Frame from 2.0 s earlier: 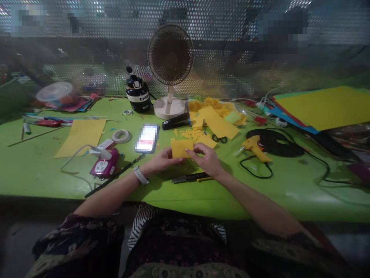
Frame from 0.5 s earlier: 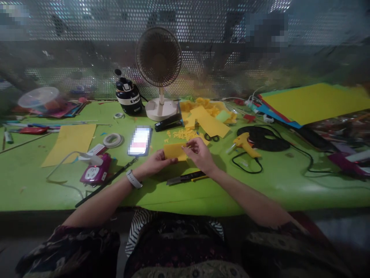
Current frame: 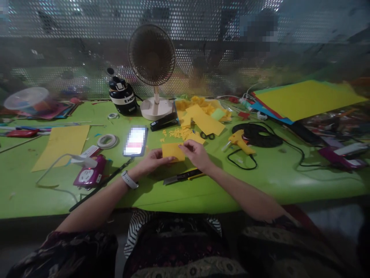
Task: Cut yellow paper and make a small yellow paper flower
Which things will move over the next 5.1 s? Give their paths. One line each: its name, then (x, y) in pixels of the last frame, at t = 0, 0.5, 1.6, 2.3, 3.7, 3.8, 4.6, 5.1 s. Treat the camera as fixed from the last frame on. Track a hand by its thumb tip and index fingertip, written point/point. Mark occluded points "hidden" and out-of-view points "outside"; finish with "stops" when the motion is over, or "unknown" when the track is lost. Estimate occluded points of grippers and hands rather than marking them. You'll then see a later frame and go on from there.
yellow and black utility knife: (185, 176) (185, 176) (185, 176) (185, 176) (207, 158) (203, 144) (197, 147) (195, 155)
small folded yellow paper: (173, 152) (172, 148) (172, 144) (173, 146) (161, 136) (161, 137) (165, 140) (170, 162)
left hand: (175, 160)/(175, 155) (173, 158)/(173, 151) (168, 157)/(163, 142) (170, 158)/(165, 141) (162, 147)/(161, 145) (163, 148)/(161, 145) (165, 150)/(163, 146) (166, 158)/(158, 157)
right hand: (176, 146)/(182, 151) (172, 154)/(179, 155) (175, 155)/(182, 157) (172, 162)/(177, 158) (199, 161)/(198, 153) (201, 152)/(201, 144) (198, 152)/(195, 146) (194, 159)/(190, 156)

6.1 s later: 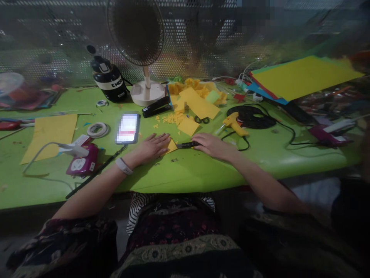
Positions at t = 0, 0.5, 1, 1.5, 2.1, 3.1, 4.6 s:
yellow and black utility knife: (190, 145) (190, 146) (190, 148) (184, 150) (180, 151) (181, 159) (181, 159)
small folded yellow paper: (170, 146) (169, 146) (169, 146) (168, 146) (169, 145) (163, 145) (168, 135)
left hand: (167, 150)/(172, 139) (164, 147)/(171, 140) (164, 147)/(171, 140) (165, 146)/(172, 139) (164, 146)/(173, 139) (162, 138)/(159, 119) (162, 140)/(165, 133)
right hand: (194, 147)/(189, 144) (194, 149)/(189, 146) (191, 150)/(186, 147) (187, 152)/(182, 149) (182, 154)/(177, 151) (168, 146)/(168, 144) (174, 138)/(175, 118)

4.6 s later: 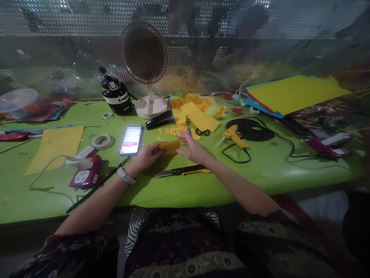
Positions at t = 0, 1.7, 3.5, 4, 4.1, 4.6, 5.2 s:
small folded yellow paper: (170, 147) (161, 131) hidden hidden hidden hidden (160, 132)
long yellow paper strip: (202, 119) (202, 119) (153, 160) (164, 144) (164, 140) (163, 139) (169, 135)
left hand: (164, 151)/(167, 144) (159, 132)/(156, 124) unknown
right hand: (176, 150)/(177, 131) (208, 121)/(213, 119) (159, 153)/(156, 135) (171, 139)/(177, 118) (169, 162)/(165, 126) (166, 179)/(146, 154) (174, 142)/(180, 147)

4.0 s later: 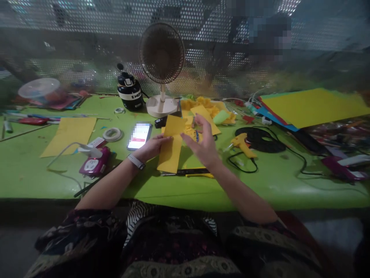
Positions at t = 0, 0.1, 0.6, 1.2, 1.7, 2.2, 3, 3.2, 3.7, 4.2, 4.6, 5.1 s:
long yellow paper strip: (171, 144) (171, 140) (170, 139) (177, 135) (176, 136) (183, 139) (184, 147) (184, 142) (184, 146) stops
left hand: (173, 139)/(174, 138) (172, 137)/(173, 137) (169, 134)/(171, 135) (171, 133)/(176, 136) (179, 142)/(180, 138) (181, 147)/(181, 143) (177, 149)/(172, 152) (186, 161)/(187, 155) (189, 183)/(189, 163) (190, 186)/(189, 163) (188, 184)/(190, 163) (179, 180)/(184, 162)
right hand: (180, 140)/(188, 120) (178, 161)/(177, 127) (172, 177)/(156, 151) (182, 143)/(187, 148) (182, 143)/(189, 145) (185, 140)/(192, 145) (186, 150)/(191, 153) (187, 149)/(190, 152) (186, 149)/(191, 152) (190, 156)/(192, 158) (191, 164)/(192, 162) (188, 165)/(192, 162)

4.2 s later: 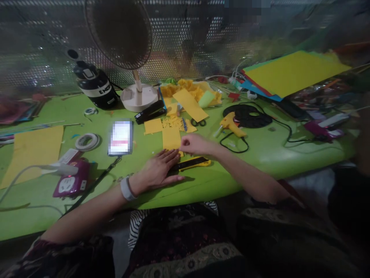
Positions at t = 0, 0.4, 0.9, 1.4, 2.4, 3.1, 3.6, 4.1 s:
yellow and black utility knife: (188, 164) (188, 164) (188, 164) (188, 164) (188, 164) (188, 164) (188, 164) (201, 143)
left hand: (184, 181)/(180, 156) (182, 180)/(181, 156) (172, 178)/(175, 156) (170, 176)/(171, 153) (183, 152)/(169, 159) (168, 157)/(152, 161) (166, 154)/(152, 159) (171, 151)/(173, 137)
right hand: (180, 149)/(182, 149) (182, 156)/(183, 155) (179, 158)/(183, 154) (177, 151)/(182, 149) (182, 154)/(190, 153) (181, 155)/(190, 153) (181, 160)/(186, 155) (202, 149)/(204, 145)

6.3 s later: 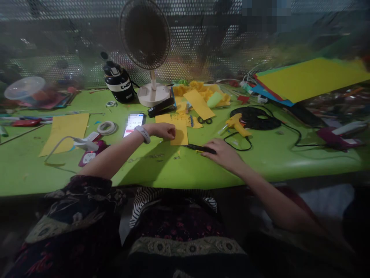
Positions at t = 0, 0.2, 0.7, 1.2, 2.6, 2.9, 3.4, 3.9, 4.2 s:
yellow and black utility knife: (203, 149) (200, 149) (198, 149) (189, 156) stops
long yellow paper strip: (179, 133) (179, 133) (179, 133) (180, 134) (180, 134) (178, 135) (168, 129) stops
left hand: (174, 140)/(174, 138) (174, 139)/(174, 138) (173, 139)/(173, 138) (174, 139)/(174, 138) (159, 123)/(159, 125) (161, 125)/(161, 127) (171, 130)/(171, 131) (158, 116)/(173, 125) (168, 124)/(169, 123)
right hand: (201, 153)/(200, 150) (200, 154)/(199, 150) (197, 154)/(196, 150) (191, 161)/(191, 156) (177, 125)/(179, 119) (180, 127)/(181, 124) (174, 117)/(174, 119) (176, 130)/(169, 131) (173, 134)/(170, 132)

